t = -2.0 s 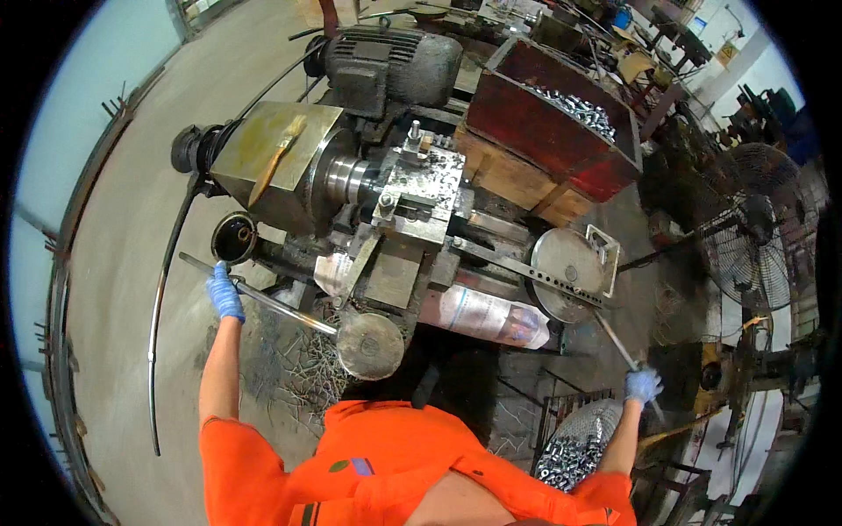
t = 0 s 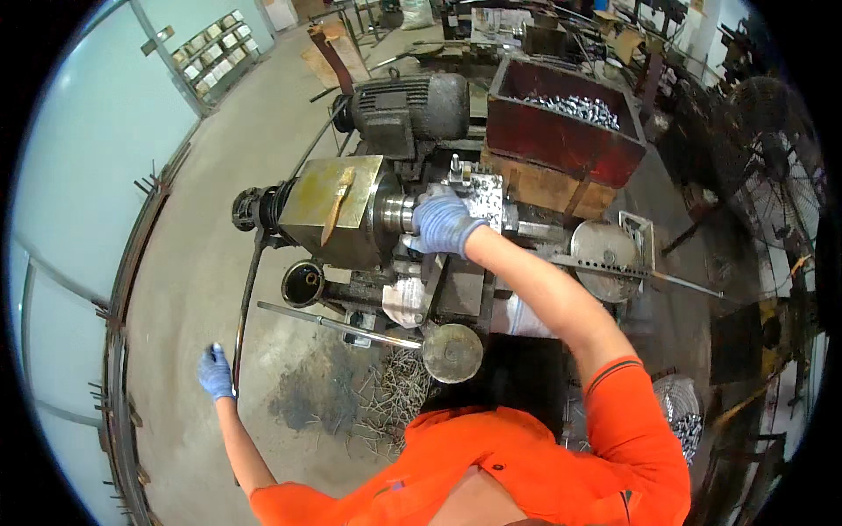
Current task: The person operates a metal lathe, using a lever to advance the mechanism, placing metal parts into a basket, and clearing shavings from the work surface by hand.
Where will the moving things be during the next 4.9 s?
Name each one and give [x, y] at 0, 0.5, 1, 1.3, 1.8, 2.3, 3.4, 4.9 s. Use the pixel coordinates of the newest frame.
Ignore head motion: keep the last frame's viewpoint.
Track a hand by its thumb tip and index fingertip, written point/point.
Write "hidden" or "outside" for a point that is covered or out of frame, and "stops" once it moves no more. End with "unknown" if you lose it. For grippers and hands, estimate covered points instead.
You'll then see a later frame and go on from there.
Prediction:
long curved clamping lever: [245, 313] [268, 328] [267, 308] [270, 297] hidden hidden [269, 321] [269, 321]
small shiny metal part: hidden [428, 215] [489, 181] hidden hidden hidden hidden hidden
small shiny metal part: hidden hidden hidden hidden hidden hidden [585, 312] [462, 247]
left hand: [222, 343]/[220, 348] [282, 360]/[275, 367] [282, 332]/[278, 334] [278, 328]/[274, 331] [269, 322]/[272, 332] [271, 325]/[269, 333] [382, 277]/[386, 268] [326, 294]/[323, 290]
right hand: [408, 237]/[427, 220] [413, 238]/[431, 224] [465, 179]/[485, 172] [516, 168]/[526, 137] [637, 371]/[642, 375] [657, 403]/[662, 413] [597, 336]/[610, 315] [436, 275]/[441, 254]

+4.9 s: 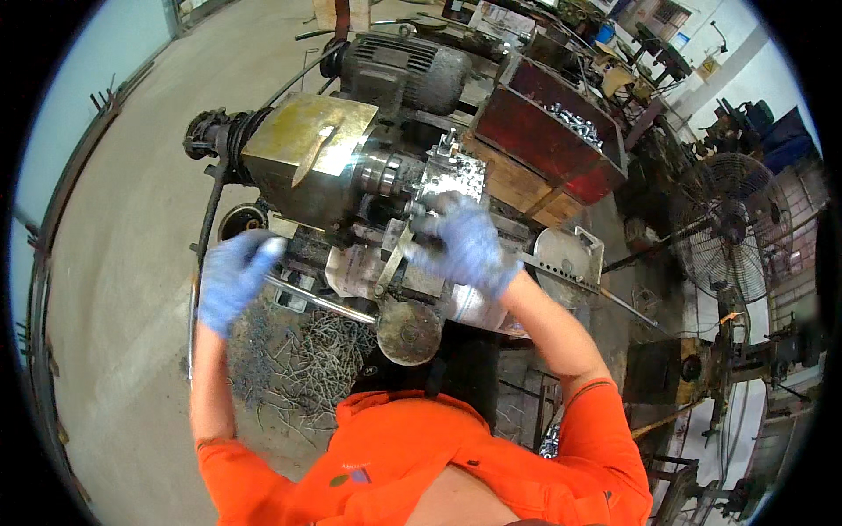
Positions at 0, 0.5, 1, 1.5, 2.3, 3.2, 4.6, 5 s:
long curved clamping lever: [199, 270] [199, 281] [200, 282] [195, 299] [157, 270] [171, 281] stops
steel cross-slide lever with round hub: [303, 293] [303, 293] [303, 293] [303, 293] [303, 293] [303, 293] [278, 286] [279, 284]
steel feed lever on large disc: [631, 310] [631, 310] [631, 310] [631, 310] [631, 310] [618, 304] [600, 365] [598, 365]
small shiny metal part: [418, 226] [410, 184] [405, 183] hidden hidden [409, 181] [409, 181] hidden
left hand: [281, 247]/[273, 242] [209, 322]/[195, 319] [207, 322]/[190, 314] [205, 364]/[197, 372] [167, 291]/[163, 286] [237, 289]/[233, 284] [236, 246]/[241, 261] [235, 246]/[239, 260]
right hand: [411, 249]/[418, 228] [393, 201]/[414, 191] [392, 206]/[410, 196] [392, 201]/[411, 188] [427, 193]/[434, 184] [624, 318]/[638, 309] [607, 431]/[616, 432] [606, 433]/[615, 434]

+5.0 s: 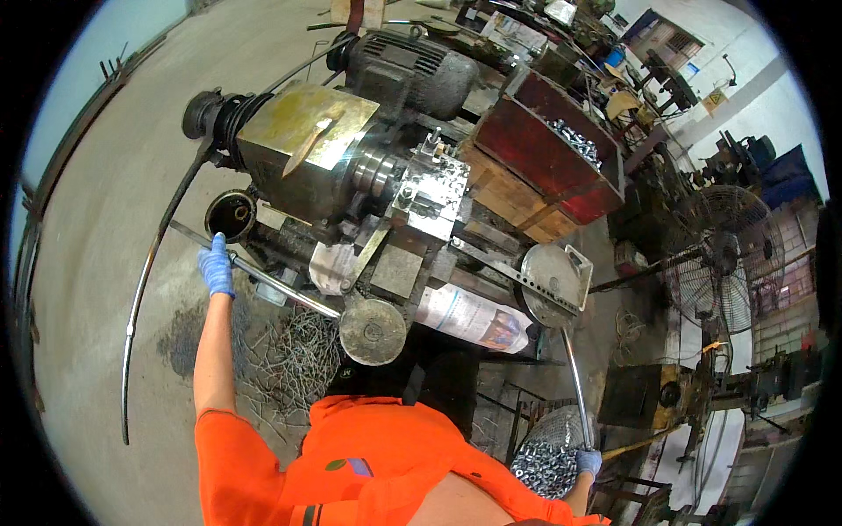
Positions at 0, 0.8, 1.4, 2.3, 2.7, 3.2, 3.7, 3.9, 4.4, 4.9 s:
steel feed lever on large disc: [576, 384] [576, 386] [575, 385] [574, 384] [573, 383] [573, 385] [574, 384] [573, 386] [571, 388] [583, 367]
right hand: [580, 453]/[590, 454] [576, 450]/[587, 453] [575, 454]/[589, 456] [573, 454]/[583, 456] [571, 456]/[588, 456] [569, 455]/[584, 461] [566, 455]/[588, 454] [567, 455]/[584, 461] [568, 460]/[575, 466] [573, 403]/[590, 397]

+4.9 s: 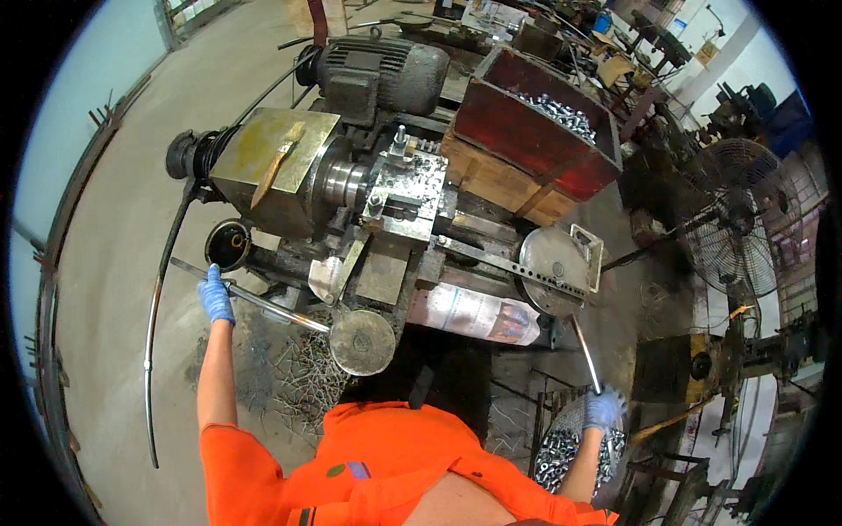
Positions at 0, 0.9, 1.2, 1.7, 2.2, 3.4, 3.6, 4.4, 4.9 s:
long curved clamping lever: [157, 292] [157, 292] [157, 292] [157, 292] [159, 295] [186, 294] [187, 286] [190, 269] [184, 276]
steel feed lever on large disc: [588, 360] [629, 290] stops
small shiny metal part: hidden [349, 189] [349, 189] [349, 189] [349, 189] [359, 183] [359, 182] [361, 181] [437, 145]
left hand: [213, 262]/[218, 277] [266, 303]/[258, 303] [286, 310]/[279, 309] [230, 306]/[224, 299] [143, 311]/[141, 312] [180, 318]/[186, 336] [184, 317]/[185, 336] [192, 288]/[179, 282] [190, 282]/[173, 270]
right hand: [593, 391]/[611, 383] [580, 353]/[593, 352] [581, 344]/[585, 348] [396, 180]/[414, 185] [376, 155]/[387, 174] [341, 200]/[368, 192] [338, 200]/[367, 192] [340, 199]/[368, 189] [436, 148]/[456, 146]

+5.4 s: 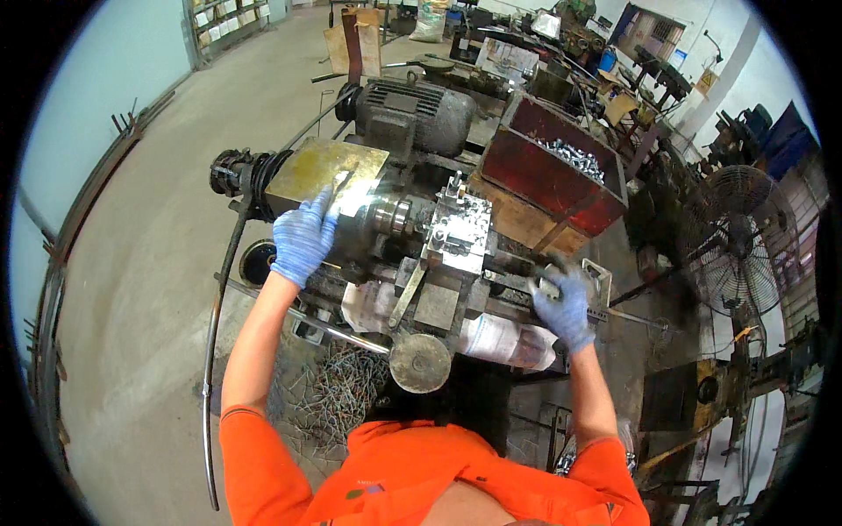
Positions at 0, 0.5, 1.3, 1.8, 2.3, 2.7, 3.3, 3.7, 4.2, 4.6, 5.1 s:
wooden-handled brush: [334, 188] [414, 234] [331, 187] [322, 194] stops
small shiny metal part: hidden hidden hidden hidden hidden [613, 432] [503, 321] [468, 313] [419, 233] [411, 219] [404, 217]
left hand: [335, 210]/[325, 188] [406, 251]/[404, 240] [316, 219]/[303, 202] [329, 288]/[319, 301] [324, 285]/[316, 291] [326, 285]/[319, 293] [503, 319]/[490, 311] [476, 312]/[472, 320] [307, 290]/[308, 284] [211, 349]/[205, 348] [216, 366]/[202, 365]
right hand: [532, 287]/[540, 272] [547, 345]/[550, 337] [565, 365]/[572, 361] [637, 440]/[636, 449] [596, 446]/[606, 450] [611, 433]/[612, 433] [507, 361]/[514, 336] [470, 346]/[471, 325] [411, 265]/[422, 252] [396, 237]/[414, 231] [391, 237]/[408, 229]

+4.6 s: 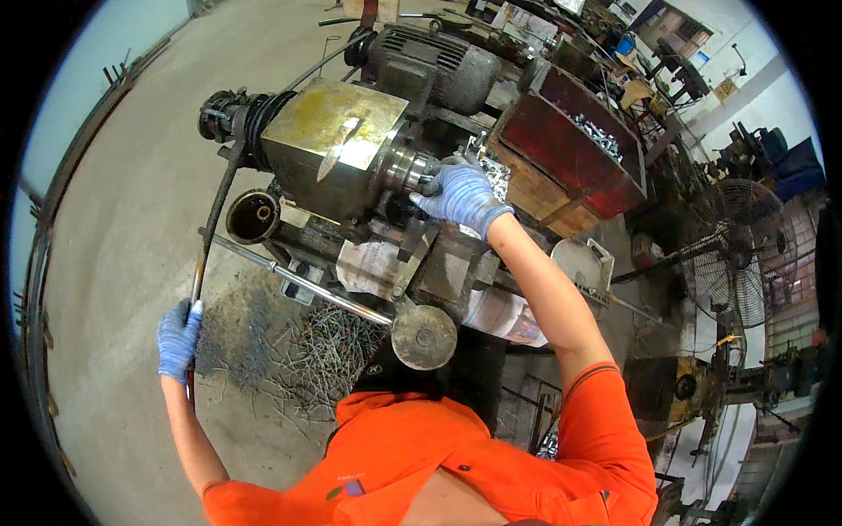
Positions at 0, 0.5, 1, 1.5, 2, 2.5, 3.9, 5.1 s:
long curved clamping lever: [199, 274] [197, 279] [174, 257] [164, 226] [199, 249] stops
steel feed lever on large disc: [637, 310] [637, 310] [637, 310] [637, 310] [637, 310] [628, 308] [596, 377] [587, 379]
left hand: [196, 304]/[190, 303] [200, 324]/[186, 321] [158, 325]/[152, 316] [155, 274]/[146, 267] [287, 279]/[281, 277] [241, 267]/[235, 262] [275, 226]/[263, 224] [272, 227]/[261, 223]
right hand: [415, 198]/[434, 194] [409, 198]/[428, 192] [406, 202]/[430, 193] [436, 190]/[450, 185] [602, 289]/[608, 290] [621, 319]/[634, 307] [600, 438]/[607, 443] [593, 438]/[600, 443]

